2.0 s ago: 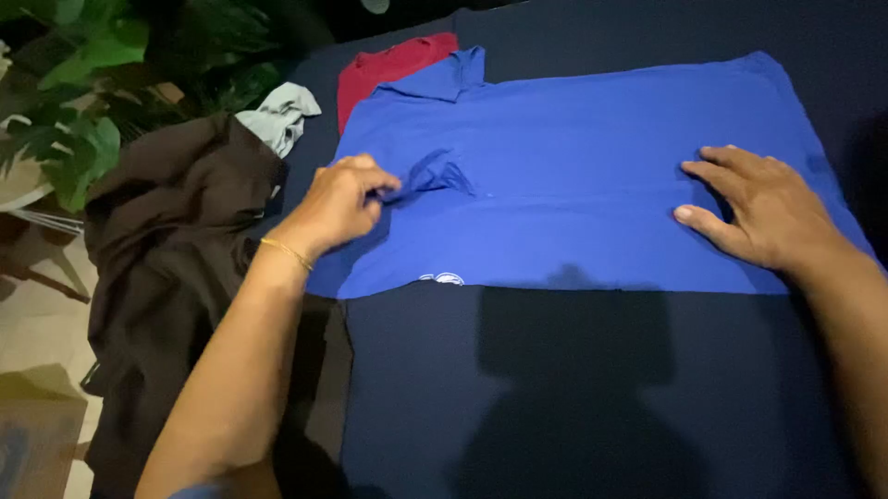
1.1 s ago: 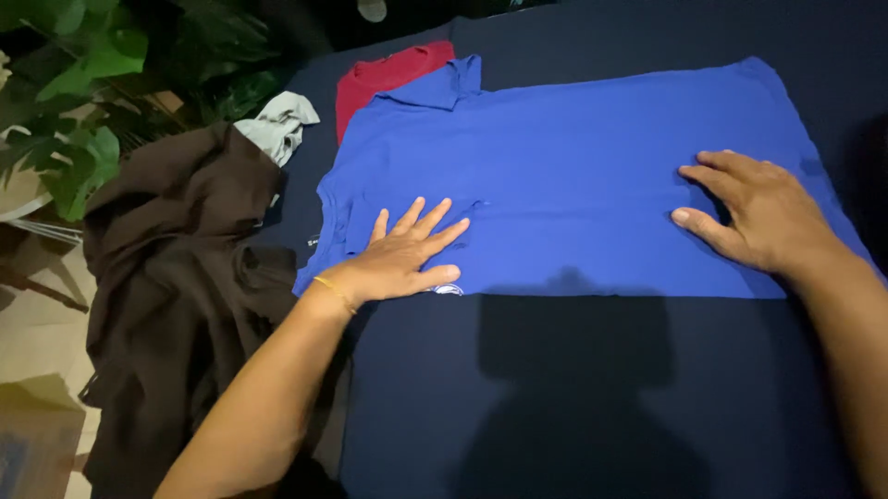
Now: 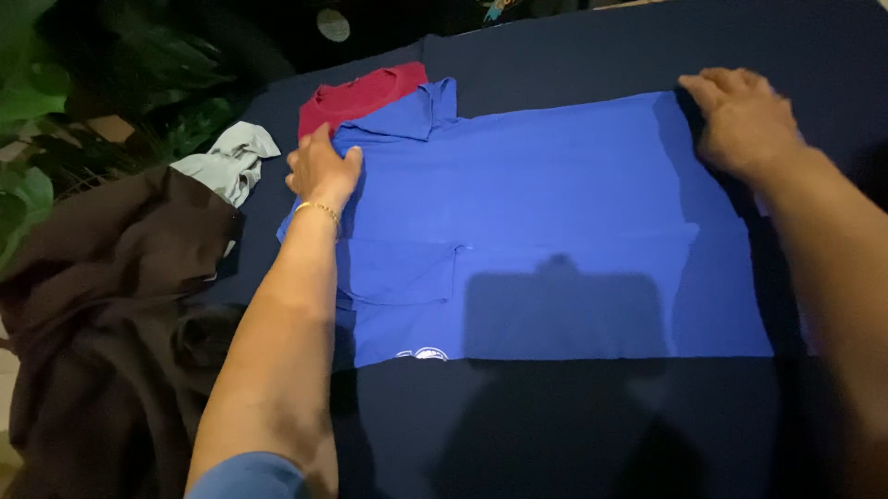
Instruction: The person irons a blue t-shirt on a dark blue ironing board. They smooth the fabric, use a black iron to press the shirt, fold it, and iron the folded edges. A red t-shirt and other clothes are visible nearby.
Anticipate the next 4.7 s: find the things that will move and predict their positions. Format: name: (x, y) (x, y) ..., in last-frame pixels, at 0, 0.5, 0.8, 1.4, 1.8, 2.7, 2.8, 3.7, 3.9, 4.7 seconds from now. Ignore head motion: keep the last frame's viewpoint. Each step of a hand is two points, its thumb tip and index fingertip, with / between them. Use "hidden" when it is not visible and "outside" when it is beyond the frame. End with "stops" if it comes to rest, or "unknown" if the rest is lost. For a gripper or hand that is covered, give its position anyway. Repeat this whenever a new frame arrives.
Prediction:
blue t-shirt: (541, 236) (538, 230) (533, 230) (520, 239) stops
left hand: (355, 149)/(327, 126) (353, 144)/(336, 144) (322, 170)/(301, 176) (325, 225)/(326, 220) (305, 213)/(279, 225) (328, 229)/(337, 208) (315, 212)/(320, 200) (294, 210)/(276, 215) (300, 211)/(283, 206) (290, 214)/(281, 197)
right hand: (711, 128)/(682, 79) (725, 109)/(738, 92) (731, 159)/(740, 133) (742, 166)/(738, 163) (744, 181)/(736, 179) (725, 180)/(722, 179) (723, 178)/(722, 179) (739, 186)/(735, 184) (736, 180)/(724, 178) (691, 186)/(706, 156)

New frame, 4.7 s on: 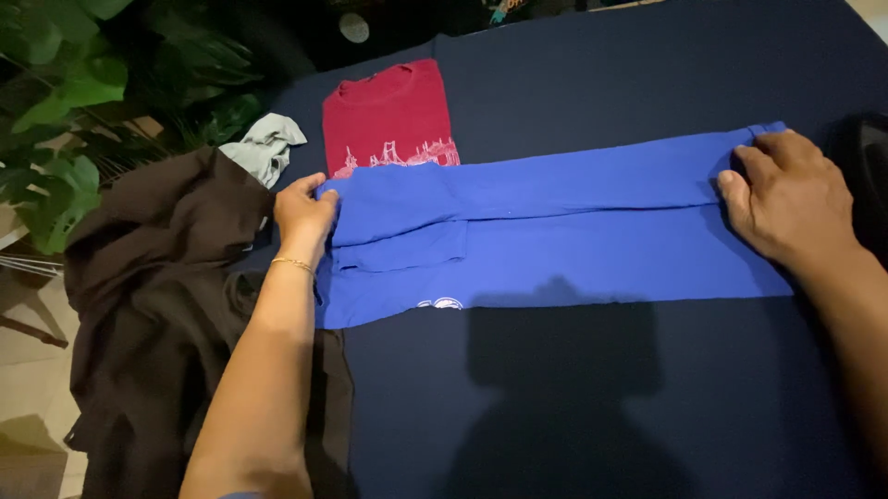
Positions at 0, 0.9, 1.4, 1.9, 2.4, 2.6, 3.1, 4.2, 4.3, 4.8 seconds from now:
left hand: (330, 192)/(322, 176) (403, 203)/(387, 167) (482, 226)/(466, 181) (480, 225)/(476, 185) (481, 225)/(481, 187) (484, 231)/(482, 189) (478, 231)/(480, 196) stops
right hand: (725, 177)/(743, 148) (706, 178)/(753, 139) (744, 167)/(770, 162) (740, 169)/(811, 151) (738, 166)/(781, 158) (738, 164)/(785, 148) (769, 165)/(799, 136) (735, 147)/(768, 125) (743, 134)/(771, 95) (781, 120)/(783, 119)

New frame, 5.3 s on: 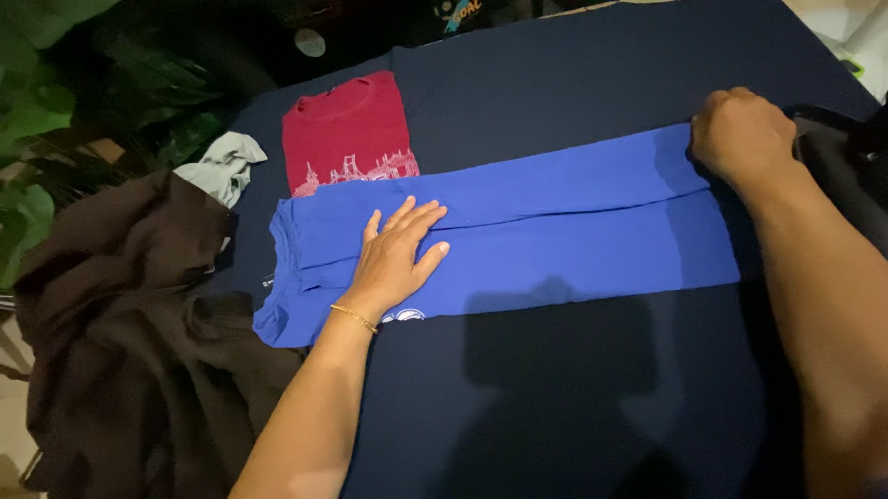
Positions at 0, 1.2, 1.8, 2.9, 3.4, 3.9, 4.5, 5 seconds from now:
black iron: (853, 166) (853, 166) (853, 166) (853, 166) (853, 166) (853, 166) (853, 166) outside
right hand: (699, 122)/(715, 118) (714, 84)/(714, 85) (698, 137)/(704, 106) (649, 172)/(666, 133) (640, 202)/(664, 161) (653, 199)/(685, 147) (788, 117)/(842, 75) (801, 119)/(839, 79)

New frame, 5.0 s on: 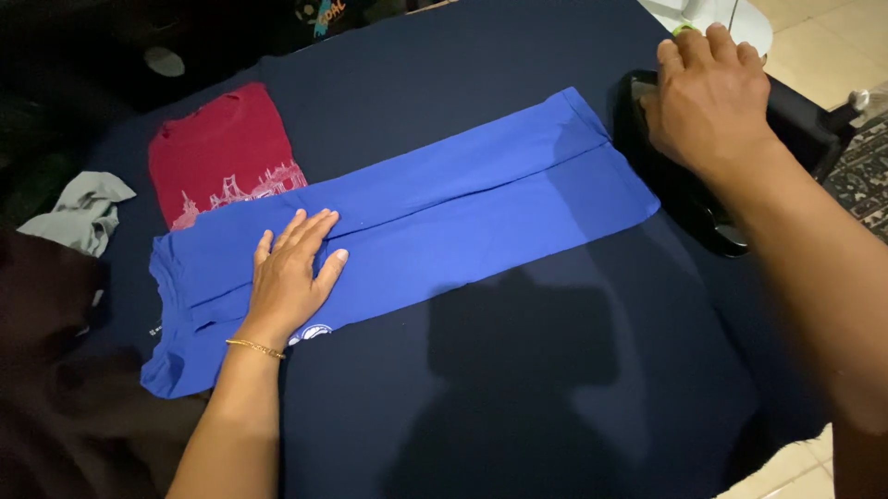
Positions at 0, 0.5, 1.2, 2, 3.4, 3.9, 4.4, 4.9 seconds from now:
black iron: (735, 146) (731, 159) (724, 160) (739, 158) (544, 170) (527, 181) (490, 181) (456, 196)
left hand: (342, 254)/(338, 216) (342, 255)/(337, 217) (340, 256)/(336, 217) (339, 255)/(334, 217) (344, 261)/(338, 220) (340, 259)/(321, 208) (321, 246)/(293, 221) (303, 242)/(294, 229)
right hand: (651, 91)/(674, 53) (660, 88)/(682, 34) (697, 88)/(719, 53) (689, 85)/(708, 38) (525, 103)/(535, 70) (515, 125)/(545, 105) (475, 136)/(520, 104) (460, 156)/(495, 128)

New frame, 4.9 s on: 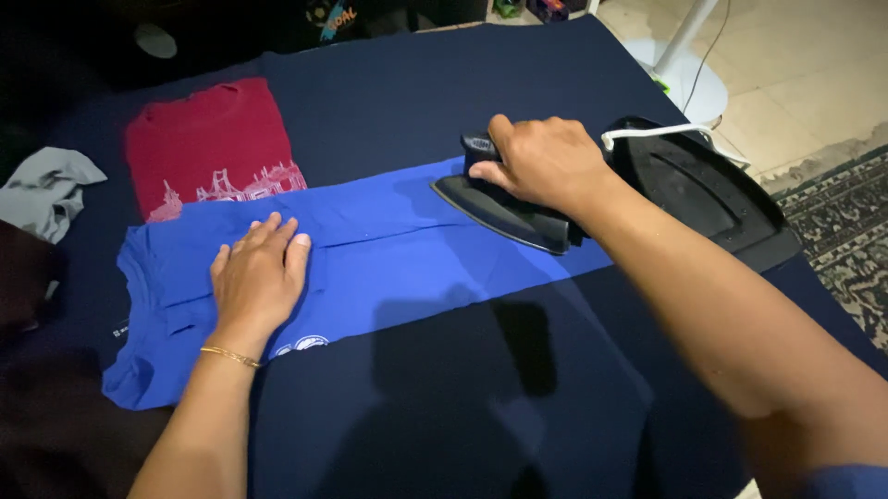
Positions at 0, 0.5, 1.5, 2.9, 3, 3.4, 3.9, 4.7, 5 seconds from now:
black iron: (506, 205) (494, 206) (445, 211) (434, 210) (432, 209) (405, 225) (511, 182) (540, 188) (543, 180)
left hand: (305, 239)/(294, 226) (289, 244)/(279, 218) (257, 249)/(261, 222) (259, 248)/(260, 217) (256, 246)/(259, 216) (253, 248)/(256, 217) (249, 245)/(251, 217) (243, 247)/(244, 218) (242, 247)/(244, 217)
right hand: (478, 170)/(512, 148) (459, 186)/(489, 154) (406, 200)/(438, 159) (387, 182)/(423, 142) (386, 186)/(427, 145) (354, 200)/(392, 160) (468, 140)/(518, 111) (504, 141)/(557, 118) (512, 123)/(557, 105)

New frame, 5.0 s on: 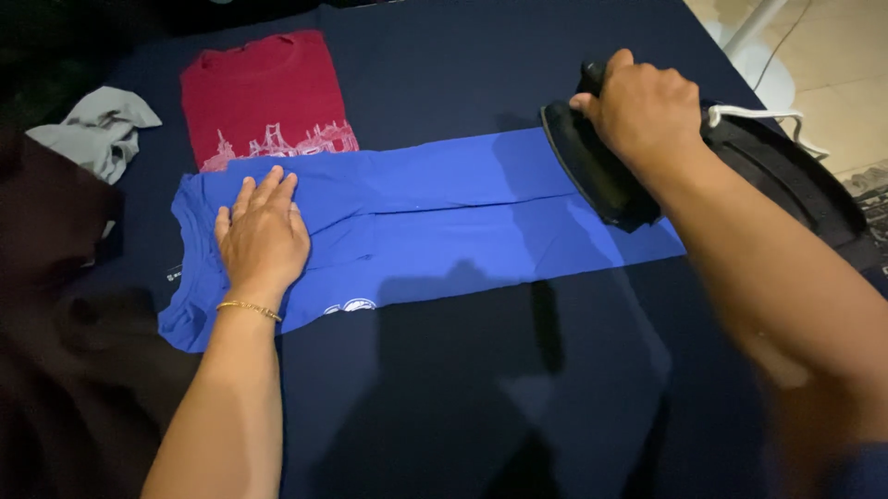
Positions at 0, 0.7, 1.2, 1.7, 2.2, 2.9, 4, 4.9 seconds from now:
black iron: (599, 164) (622, 180) (621, 179) (619, 171) (618, 166) (618, 182) (523, 183) (470, 191)
right hand: (574, 101)/(625, 85) (599, 107)/(645, 95) (613, 105)/(653, 97) (607, 94)/(646, 87) (612, 84)/(647, 82) (605, 106)/(643, 104) (484, 140)/(523, 118) (430, 162)/(463, 132)

